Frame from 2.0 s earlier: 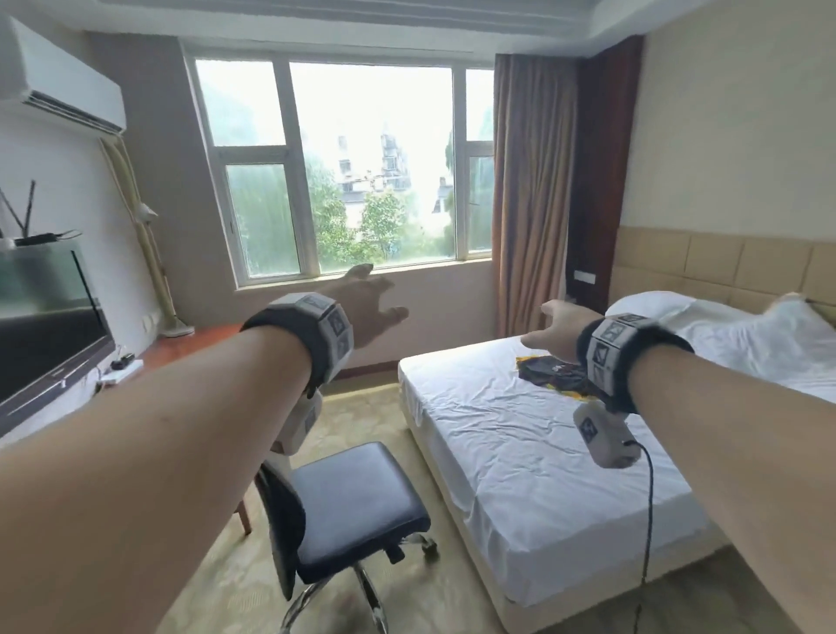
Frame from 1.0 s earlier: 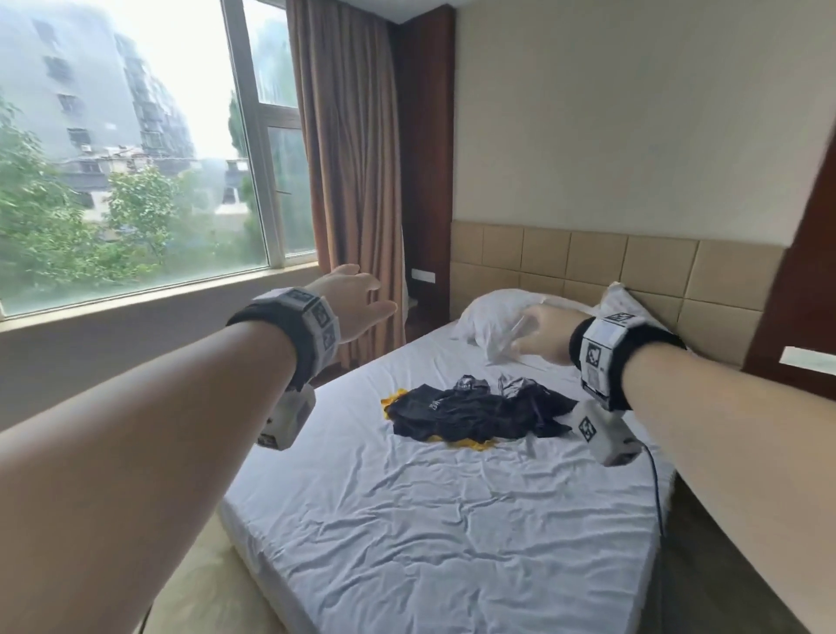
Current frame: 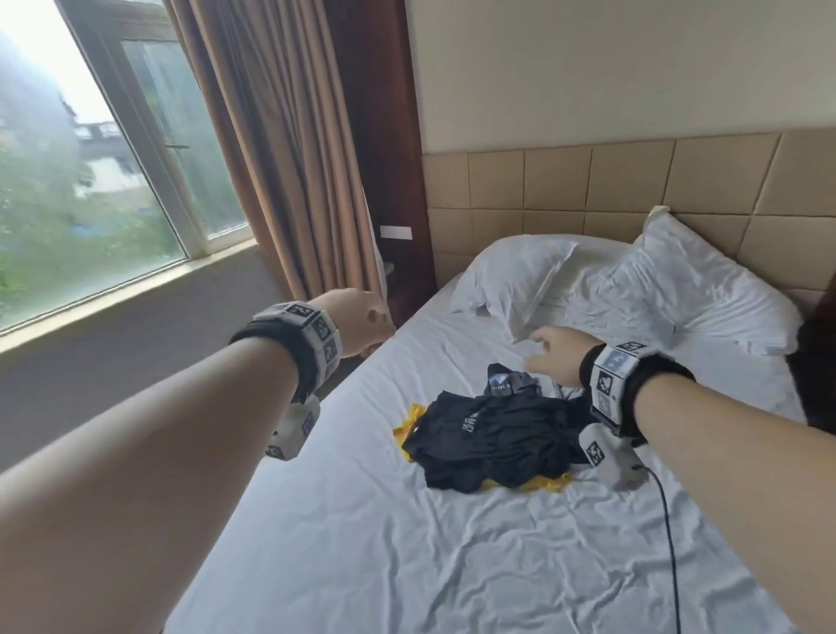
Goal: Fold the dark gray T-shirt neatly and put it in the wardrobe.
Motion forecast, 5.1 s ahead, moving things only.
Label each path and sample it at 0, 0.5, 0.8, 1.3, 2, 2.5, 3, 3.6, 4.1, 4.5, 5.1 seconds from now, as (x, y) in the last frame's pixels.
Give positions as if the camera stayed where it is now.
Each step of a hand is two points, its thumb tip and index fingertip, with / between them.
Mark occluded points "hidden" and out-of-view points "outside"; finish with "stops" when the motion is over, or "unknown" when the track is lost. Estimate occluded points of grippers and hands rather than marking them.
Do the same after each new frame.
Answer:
dark gray T-shirt: (496, 442) (496, 442) (496, 442) (500, 437) (489, 440) (466, 460) (429, 521) (483, 475) (501, 474) (497, 468) (528, 545)
left hand: (392, 323)/(386, 312) (391, 424)/(396, 423) (411, 455)/(413, 454) (441, 475)/(427, 481) (409, 487)/(420, 478) (411, 439)/(429, 424) (426, 431)/(423, 424) (397, 352)/(444, 330) (384, 292)/(429, 287) (388, 298)/(410, 278) (399, 385)/(411, 371)
right hand: (520, 363)/(535, 335) (461, 459)/(476, 447) (474, 496)/(482, 483) (473, 558)/(483, 523) (470, 553)/(479, 521) (467, 438)/(464, 419) (439, 458)/(443, 456) (490, 410)/(484, 402) (593, 480)/(600, 486) (672, 429)/(689, 464) (646, 477)/(689, 512)

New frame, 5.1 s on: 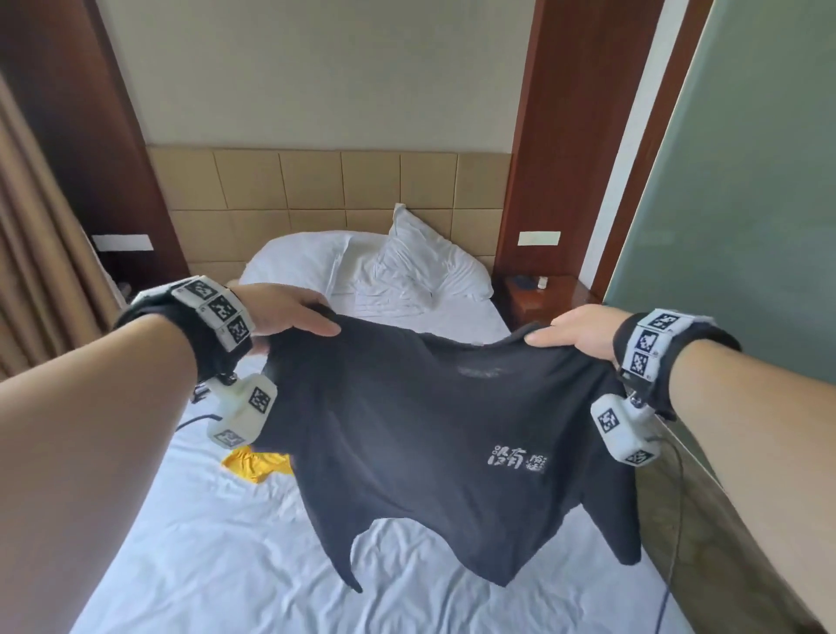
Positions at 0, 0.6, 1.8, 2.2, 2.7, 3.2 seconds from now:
dark gray T-shirt: (438, 451) (461, 561) (431, 528) (434, 534) (438, 543) (438, 541)
left hand: (337, 344)/(334, 333) (353, 514)/(365, 504) (365, 600)/(356, 602) (376, 608)/outside (358, 630)/outside outside
right hand: (523, 339)/(543, 350) (519, 503)/(528, 504) (499, 605)/(526, 605) (501, 621)/(509, 626) (503, 609)/outside outside

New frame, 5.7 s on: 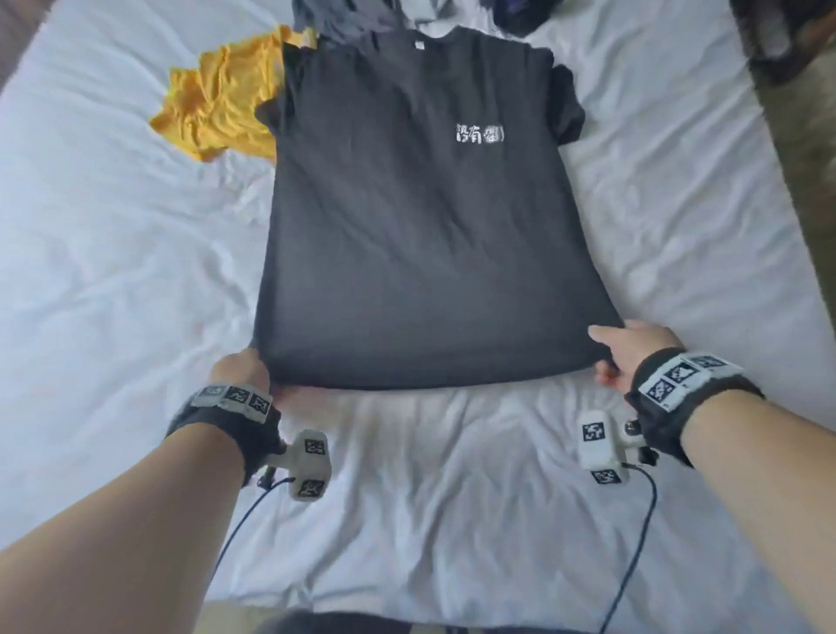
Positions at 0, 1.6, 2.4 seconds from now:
dark gray T-shirt: (425, 216) (437, 529) (431, 348)
left hand: (254, 346)/(256, 354) (234, 508)/(238, 531) (522, 245)/(526, 230)
right hand: (585, 331)/(592, 336) (718, 549)/(707, 552) (585, 235)/(612, 249)

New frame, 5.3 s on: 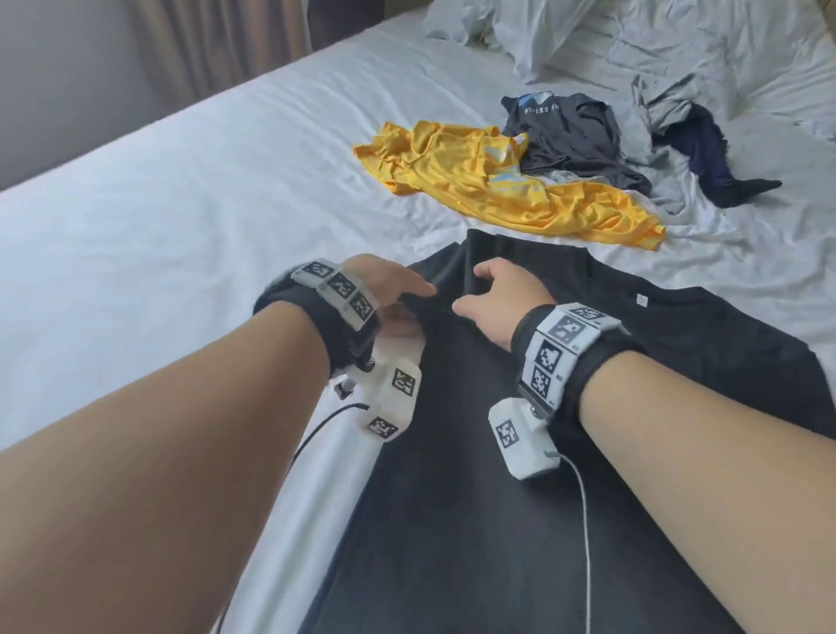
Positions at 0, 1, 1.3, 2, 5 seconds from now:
dark gray T-shirt: (562, 464) (553, 447) (546, 444) (585, 457) outside
left hand: (440, 299)/(420, 299) (411, 277)/(408, 283) (389, 254)/(374, 255) (469, 301)/(472, 312) (347, 583)/(316, 633)
right hand: (460, 298)/(477, 264) (448, 314)/(447, 256) (398, 342)/(434, 258) (538, 308)/(541, 284) outside

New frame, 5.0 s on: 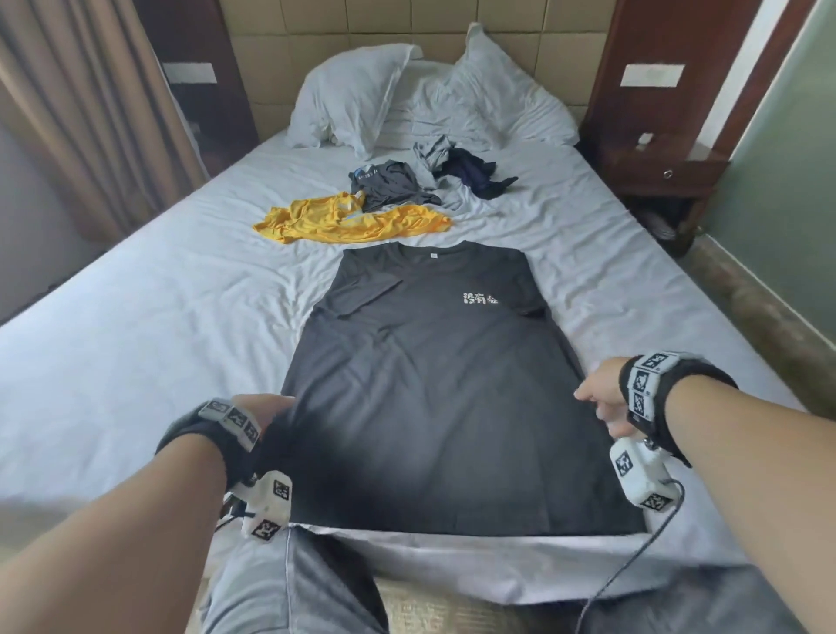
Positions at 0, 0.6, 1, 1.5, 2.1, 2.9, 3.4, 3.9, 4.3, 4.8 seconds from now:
dark gray T-shirt: (438, 373) (441, 382) (438, 384) (442, 387) (441, 446) (440, 367) (438, 346) (440, 339) (438, 332) (438, 330)
left hand: (291, 398)/(279, 409) (317, 424)/(281, 445) (320, 424)/(283, 452) (275, 469)/(246, 475) (228, 529)/(175, 569) (268, 330)/(269, 324) (303, 272)/(304, 275) (321, 258)/(317, 263) (330, 279)/(332, 275) (339, 397)/(348, 334)
right hand: (580, 406)/(595, 416) (577, 489)/(622, 501) (567, 473)/(612, 474) (619, 503)/(643, 514) (687, 563)/(734, 565) (607, 324)/(608, 301) (561, 266)/(556, 268) (550, 259)/(544, 261) (533, 272)/(534, 276) (551, 389)/(536, 339)

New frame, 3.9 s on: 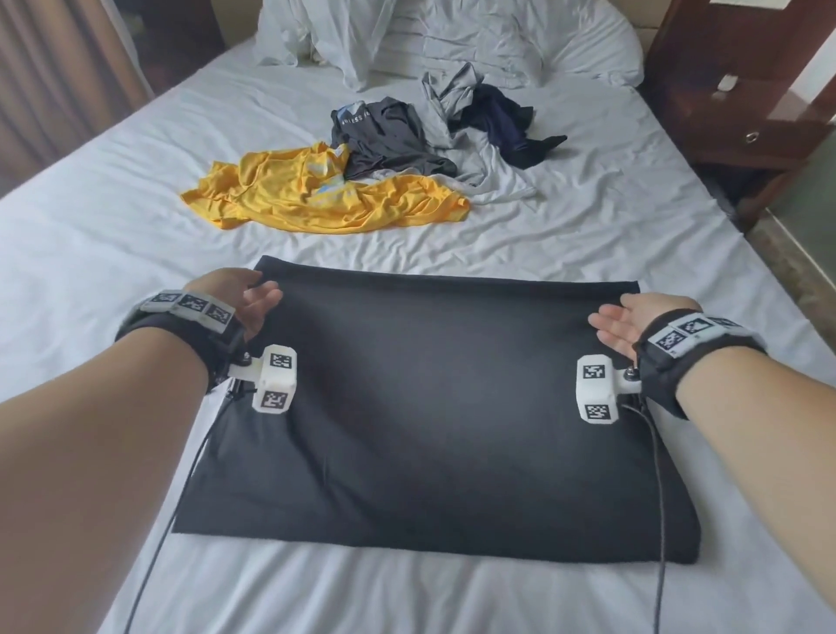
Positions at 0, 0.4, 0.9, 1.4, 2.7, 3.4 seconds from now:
dark gray T-shirt: (441, 408) (441, 411) (441, 402) (440, 390) (477, 543) outside
left hand: (262, 276)/(260, 280) (268, 328)/(272, 320) (274, 533)/(299, 411) (255, 461)/(309, 405) (118, 624)/(170, 591) (165, 570)/(151, 550)
right hand: (625, 302)/(612, 299) (603, 336)/(603, 341) (621, 560)/(595, 445) (603, 483)/(584, 446) outside outside

